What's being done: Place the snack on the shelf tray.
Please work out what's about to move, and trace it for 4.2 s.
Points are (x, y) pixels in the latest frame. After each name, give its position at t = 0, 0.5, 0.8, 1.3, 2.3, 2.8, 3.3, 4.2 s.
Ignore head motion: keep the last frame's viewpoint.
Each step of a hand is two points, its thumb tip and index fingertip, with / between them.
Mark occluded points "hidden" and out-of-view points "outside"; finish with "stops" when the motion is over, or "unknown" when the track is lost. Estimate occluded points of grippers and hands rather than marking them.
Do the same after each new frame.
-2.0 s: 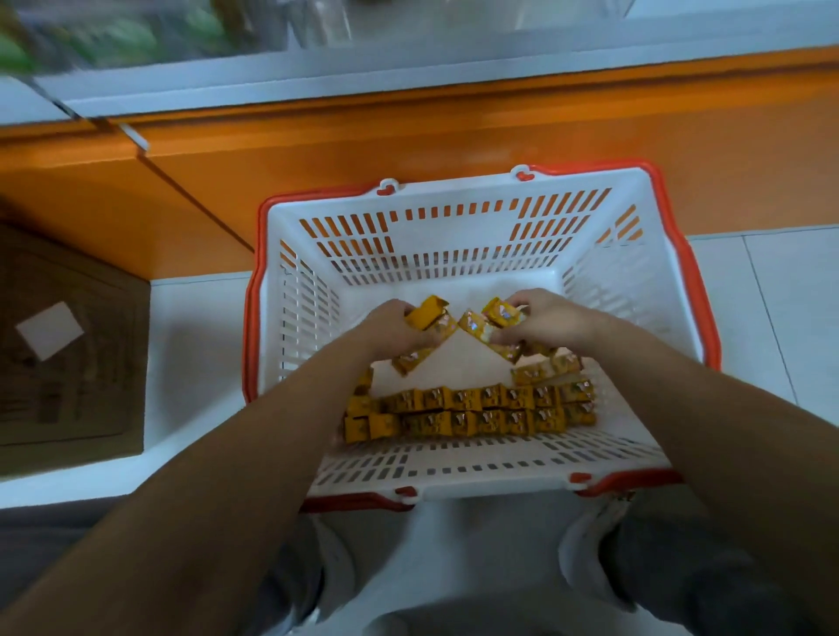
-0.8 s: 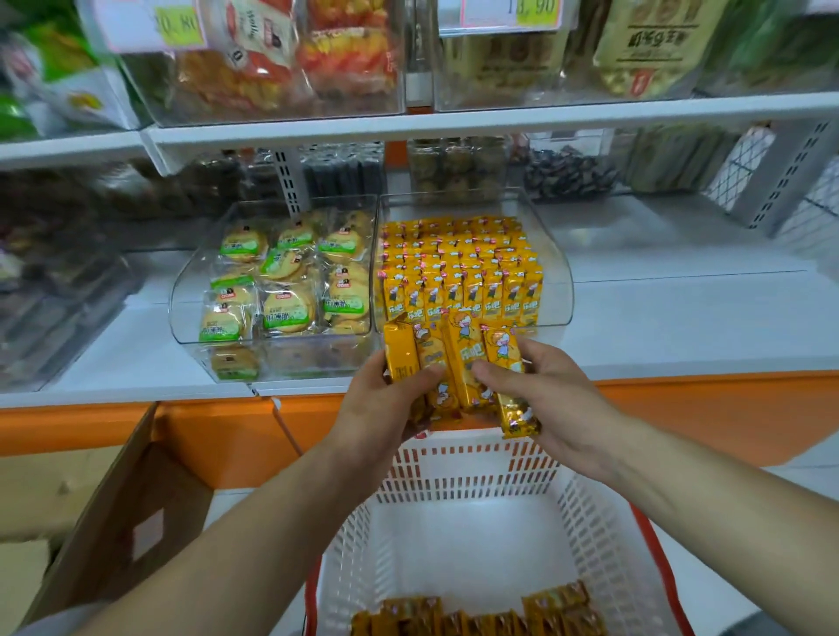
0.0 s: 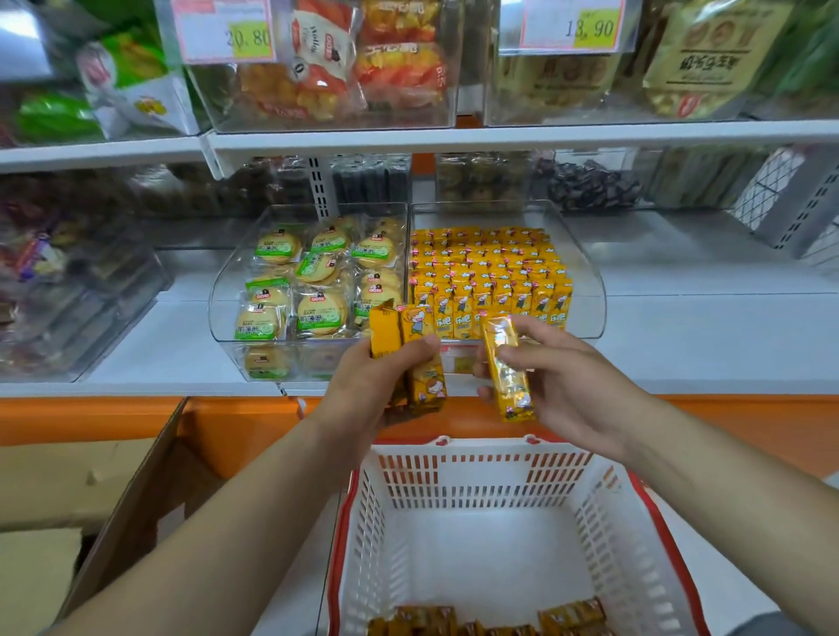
yellow snack bar: (507, 367) (426, 289) (424, 311) stops
yellow snack bar: (422, 357) (364, 330) (361, 328) (410, 333) (460, 283) (445, 312) stops
yellow snack bar: hidden hidden hidden hidden (376, 328) (367, 335) (418, 337) (455, 396)
yellow snack bar: (387, 344) (323, 321) (321, 317) (372, 319) (341, 314) (331, 316) (383, 318) (399, 317)
left hand: (437, 339)/(432, 343) (372, 312)/(365, 317) (369, 309)/(360, 314) (421, 313)/(417, 319) (382, 319)/(377, 313) (370, 322)/(366, 319) (414, 334)/(414, 321) (428, 323)/(434, 331)
right hand: (496, 358)/(487, 325) (432, 298)/(440, 263) (416, 323)/(423, 294) (437, 327)/(435, 289) (458, 283)/(470, 251) (439, 322)/(441, 290) (457, 297)/(455, 287) (433, 386)/(448, 364)

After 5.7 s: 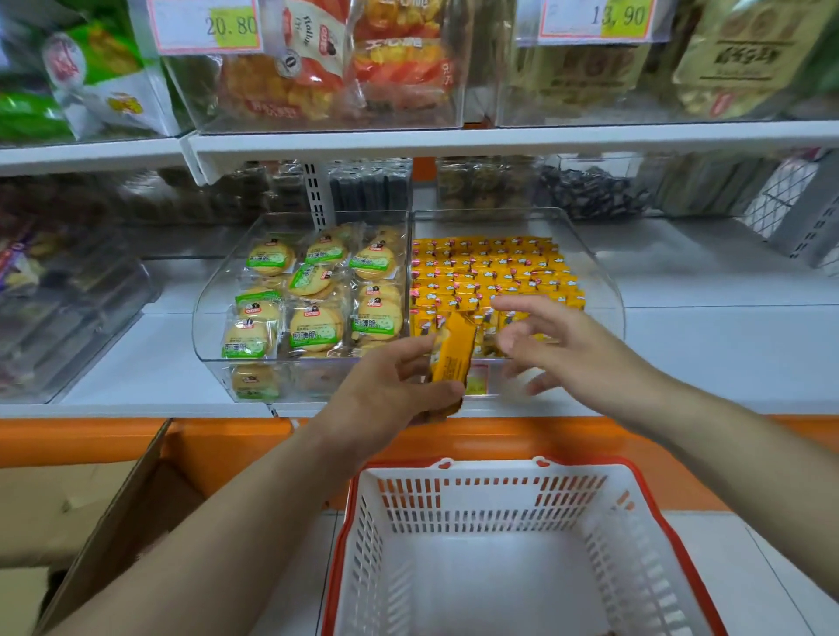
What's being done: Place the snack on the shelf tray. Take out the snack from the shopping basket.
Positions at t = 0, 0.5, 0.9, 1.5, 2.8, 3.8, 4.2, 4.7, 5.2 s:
yellow snack bar: (452, 357) (492, 356) (504, 359) (504, 316) (497, 332) stops
yellow snack bar: hidden hidden hidden hidden outside (540, 616) outside (528, 620) (533, 588)
yellow snack bar: hidden hidden hidden hidden hidden hidden outside outside (508, 631)
yellow snack bar: hidden hidden hidden hidden outside outside outside (457, 618) (457, 609)
left hand: (461, 388)/(470, 355) (513, 367)/(484, 338) (500, 345)/(484, 323) (446, 342)/(414, 290) (459, 589)/(446, 569) (464, 635)/(458, 623) outside/(451, 625) outside/(447, 603) (475, 627)/(447, 594)
right hand: (498, 334)/(485, 304) (522, 339)/(519, 339) (512, 340)/(504, 300) (509, 314)/(511, 281) (532, 579)/(532, 566) (534, 610)/(542, 615) outside outside/(521, 622) (518, 608)/(526, 608)

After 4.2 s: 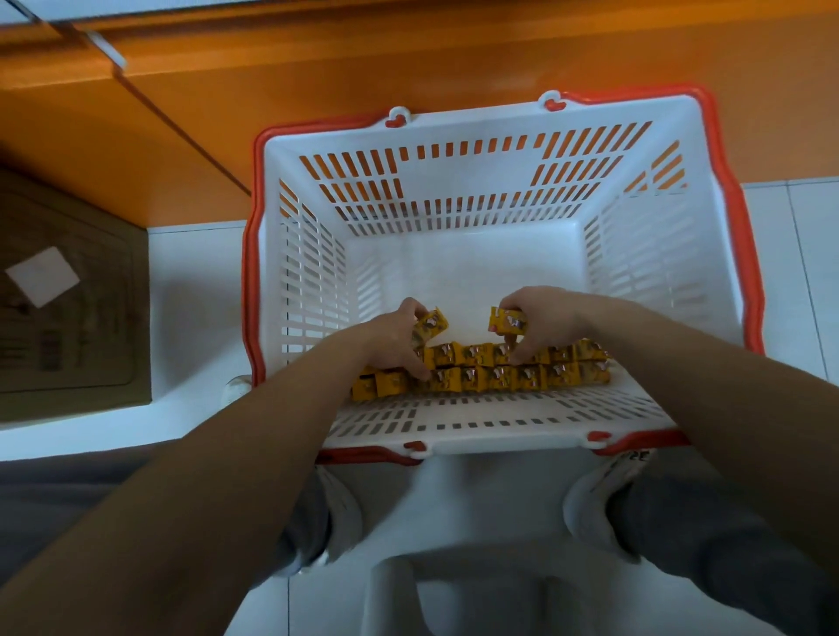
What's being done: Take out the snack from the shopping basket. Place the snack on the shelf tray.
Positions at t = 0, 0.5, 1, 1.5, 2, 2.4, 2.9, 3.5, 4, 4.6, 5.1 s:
yellow snack bar: (507, 321) (505, 304) (515, 274) (567, 168) hidden hidden hidden outside hidden hidden hidden
yellow snack bar: (503, 354) (482, 340) (482, 315) (503, 204) outside hidden hidden outside outside hidden hidden
yellow snack bar: (443, 354) (436, 348) (434, 331) (460, 212) hidden hidden hidden hidden hidden hidden outside
yellow snack bar: (427, 327) (427, 308) (427, 301) (427, 190) hidden hidden hidden hidden hidden hidden hidden
left hand: (431, 377)/(424, 315) (451, 334)/(420, 297) (447, 314)/(419, 289) (471, 196)/(465, 190) unknown
right hand: (503, 362)/(500, 326) (496, 333)/(498, 307) (495, 295)/(505, 294) (510, 155)/(504, 139) unknown

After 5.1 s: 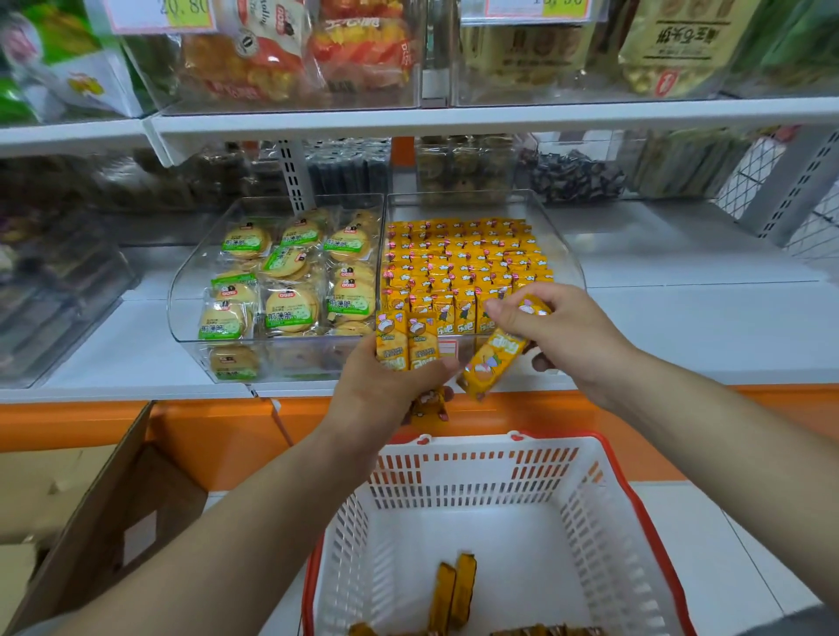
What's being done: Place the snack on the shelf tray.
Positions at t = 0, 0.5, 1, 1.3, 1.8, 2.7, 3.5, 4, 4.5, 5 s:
yellow snack bar: (502, 348) (469, 363) (520, 291) (508, 303) (508, 311) stops
yellow snack bar: (425, 361) (421, 350) (413, 338) (398, 339) (425, 342) (464, 364) (554, 303) (543, 303) hidden hidden
yellow snack bar: (392, 345) (386, 340) (379, 325) (366, 326) (391, 333) (409, 339) (409, 352) (420, 348) (472, 335) (500, 344)
left hand: (457, 358)/(435, 340) (451, 346)/(430, 326) (441, 337)/(414, 324) (426, 338)/(403, 324) (431, 347)/(421, 329) (440, 338)/(435, 325) (442, 344)/(434, 334) (448, 343)/(427, 318) (487, 352)/(454, 325) (507, 341)/(489, 323)
right hand: (483, 298)/(495, 318) (450, 361)/(459, 301) (509, 300)/(524, 259) (497, 322)/(502, 287) (499, 308)/(502, 291) (455, 384)/(451, 311) (548, 302)/(546, 267) (552, 298)/(541, 268) (486, 327)/(483, 309) (507, 316)/(506, 285)

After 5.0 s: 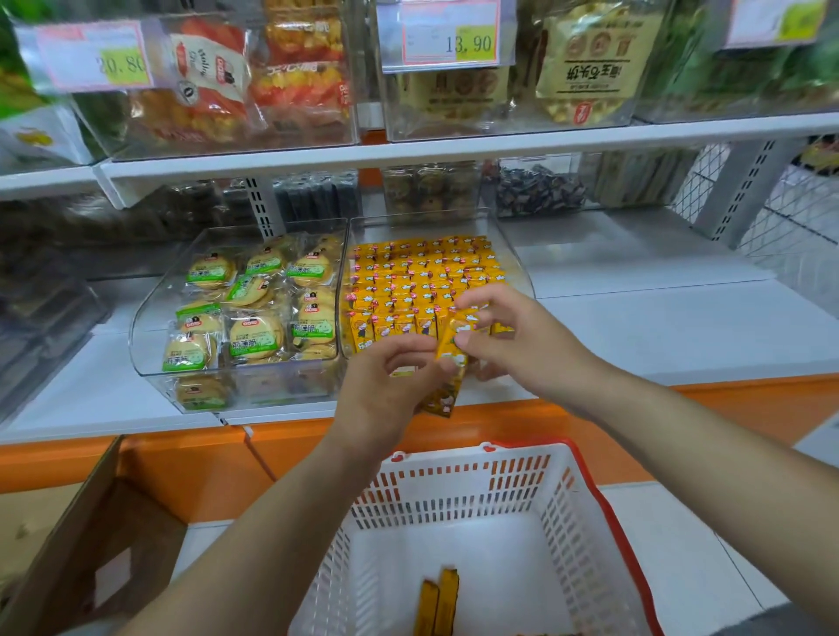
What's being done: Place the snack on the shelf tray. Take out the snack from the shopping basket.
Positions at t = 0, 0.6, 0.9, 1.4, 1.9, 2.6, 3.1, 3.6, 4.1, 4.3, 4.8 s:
yellow snack bar: (451, 361) (492, 313) (491, 315) (501, 314) (506, 320) (506, 320) (506, 320) (506, 320) (506, 320) (506, 320) hidden
yellow snack bar: hidden hidden hidden hidden hidden outside outside (476, 605) (464, 466) (446, 422) (418, 346)
yellow snack bar: hidden hidden hidden hidden hidden hidden hidden (505, 621) (457, 496) (438, 454) (401, 382)
yellow snack bar: (446, 602) (446, 602) (446, 602) (446, 602) (446, 602) (446, 602) (446, 602) (437, 576) (433, 473) (414, 430) (378, 358)
yellow snack bar: (426, 608) (426, 608) (426, 608) (426, 608) (426, 608) (426, 608) (433, 601) (418, 604) (419, 465) (398, 415) (363, 358)
left hand: (454, 359)/(439, 342) (477, 331)/(465, 278) (469, 334)/(465, 279) (477, 326)/(468, 268) (498, 333)/(491, 270) (437, 557)/(425, 538) (466, 610)/(426, 571) (443, 582)/(425, 549) (429, 457)/(403, 431) (416, 412)/(399, 376) (414, 383)/(386, 330)
right hand: (452, 335)/(451, 305) (497, 302)/(491, 280) (485, 306)/(481, 281) (484, 309)/(482, 279) (513, 326)/(524, 263) (492, 540)/(492, 527) outside (479, 606)/(478, 596) (466, 452)/(441, 455) (450, 409)/(422, 410) (427, 335)/(399, 348)

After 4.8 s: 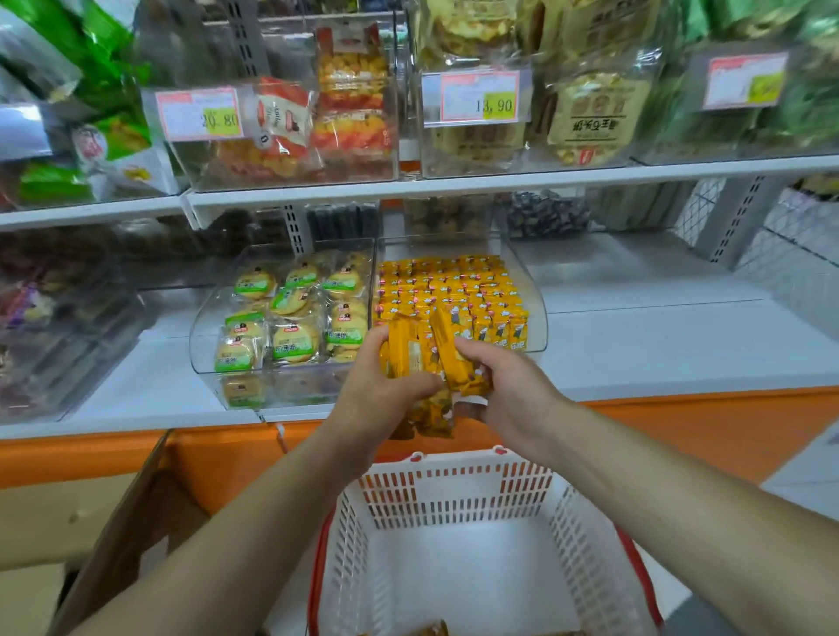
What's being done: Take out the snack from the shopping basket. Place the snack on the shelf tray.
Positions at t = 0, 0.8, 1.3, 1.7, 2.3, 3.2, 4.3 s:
yellow snack bar: (450, 348) (526, 303) (518, 348) (518, 362) stops
yellow snack bar: (431, 380) (423, 370) (421, 373) (430, 372) (491, 317) (500, 357) hidden
yellow snack bar: (409, 361) (399, 354) (397, 357) (405, 357) (402, 352) (409, 363) (461, 361)
yellow snack bar: (396, 361) (387, 362) (384, 365) (392, 364) (388, 360) (394, 374) (419, 389)
left hand: (443, 381)/(419, 336) (424, 369)/(409, 328) (422, 374)/(407, 331) (434, 371)/(417, 332) (432, 359)/(415, 327) (434, 370)/(417, 334) (459, 370)/(446, 341)
right hand: (455, 340)/(430, 351) (519, 315)/(524, 276) (526, 334)/(514, 325) (485, 329)/(478, 323) (503, 303)/(512, 286) (511, 328)/(501, 320) (484, 334)/(463, 317)

